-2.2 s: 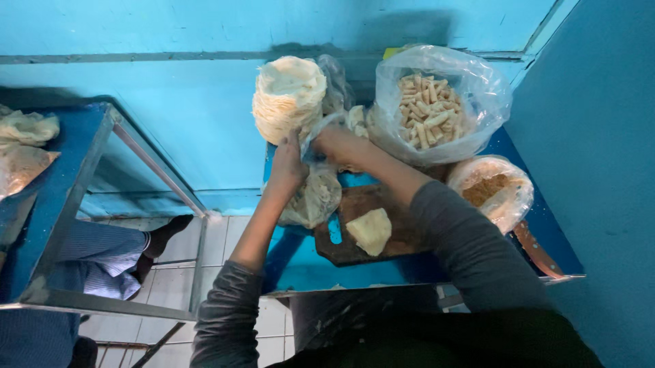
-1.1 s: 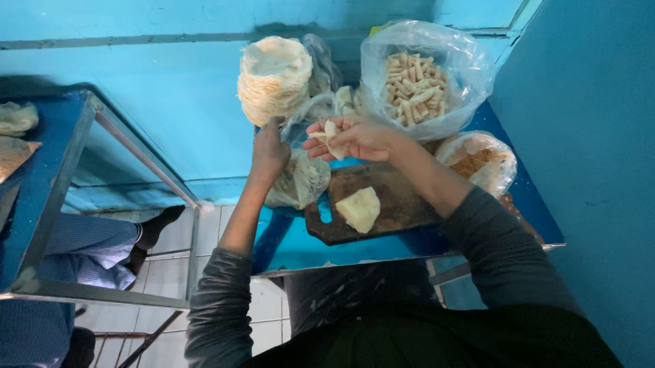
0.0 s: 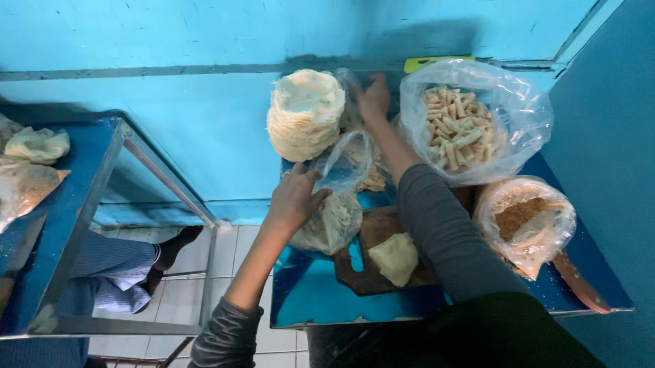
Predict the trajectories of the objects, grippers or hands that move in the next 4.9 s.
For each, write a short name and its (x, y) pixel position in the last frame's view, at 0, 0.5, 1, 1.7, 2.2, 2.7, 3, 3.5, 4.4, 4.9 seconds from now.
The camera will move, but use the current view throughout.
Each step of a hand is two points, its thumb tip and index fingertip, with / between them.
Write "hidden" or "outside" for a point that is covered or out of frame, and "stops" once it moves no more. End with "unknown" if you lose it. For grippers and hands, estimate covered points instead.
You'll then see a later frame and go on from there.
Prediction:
crumpled clear plastic bag with crumbs: (349, 97) (355, 82) (333, 83) (345, 128) (347, 135) (338, 142) (342, 123) (361, 143) (328, 171) (365, 120)
clear bag of pale wrapper pieces: (327, 215) (331, 229) stops
handful of pale wrapper scraps: hidden hidden hidden hidden hidden hidden hidden hidden (417, 234) (444, 245)
left hand: (329, 194)/(319, 179) (319, 157)/(304, 152) (328, 96)/(286, 97) (337, 144)/(316, 111) (355, 142)/(327, 115) (318, 130)/(299, 103) (335, 130)/(328, 112) (342, 131)/(347, 133) (330, 141)/(339, 140) (372, 131)/(379, 130)
right hand: (351, 75)/(368, 63) (374, 36)/(370, 51) (368, 15)/(370, 36) (355, 111)/(361, 105) (345, 155)/(348, 149) (339, 128)/(338, 134) (342, 107)/(327, 109) (369, 139)/(361, 137) (411, 231)/(414, 213) (428, 239)/(432, 205)

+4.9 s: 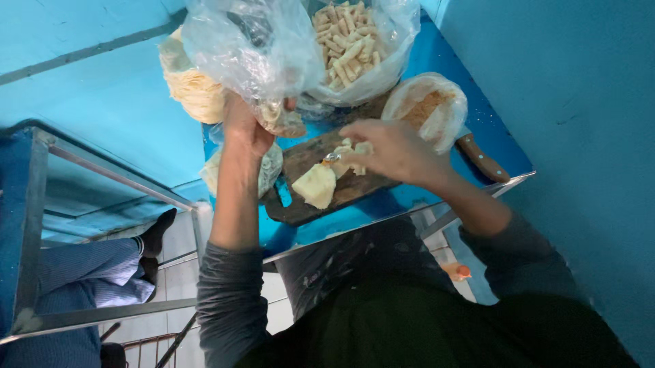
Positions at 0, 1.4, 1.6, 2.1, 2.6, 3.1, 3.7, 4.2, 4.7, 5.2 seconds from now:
crumpled clear plastic bag with crumbs: (254, 59) (293, 111) (294, 111) (290, 120) (289, 117) (280, 127) (261, 142) (287, 161) (285, 131) (306, 109)
left hand: (265, 70)/(277, 67) (242, 101)/(280, 102) (238, 99)/(279, 97) (249, 101)/(288, 112) (238, 99)/(277, 103) (230, 112)/(274, 113) (222, 131)/(251, 120) (258, 130)/(288, 119) (238, 114)/(280, 102) (241, 114)/(294, 109)
right hand: (344, 161)/(341, 127) (317, 120)/(317, 125) (311, 122)/(304, 113) (293, 128)/(288, 114) (297, 121)/(287, 118) (304, 117)/(302, 112) (346, 164)/(341, 154) (360, 145)/(363, 134) (326, 163)/(319, 129) (346, 109)/(343, 56)

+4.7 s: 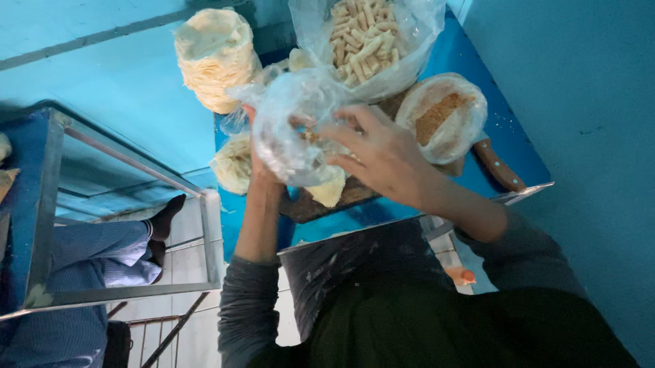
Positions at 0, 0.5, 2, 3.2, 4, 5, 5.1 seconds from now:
crumpled clear plastic bag with crumbs: (297, 125) (319, 104) (441, 98) (452, 111) (468, 104) (447, 81) (443, 71)
left hand: (250, 105)/(293, 95) (253, 106)/(306, 103) (391, 100)/(387, 80) (433, 72)/(428, 70) (461, 67)/(454, 61) (415, 82)/(360, 43) (454, 139)/(401, 79)
right hand: (336, 161)/(331, 126) (360, 106)/(359, 51) (487, 87)/(472, 59) (495, 89)/(500, 91) (510, 83)/(516, 85) (524, 41)/(533, 45) (512, 35)/(527, 36)

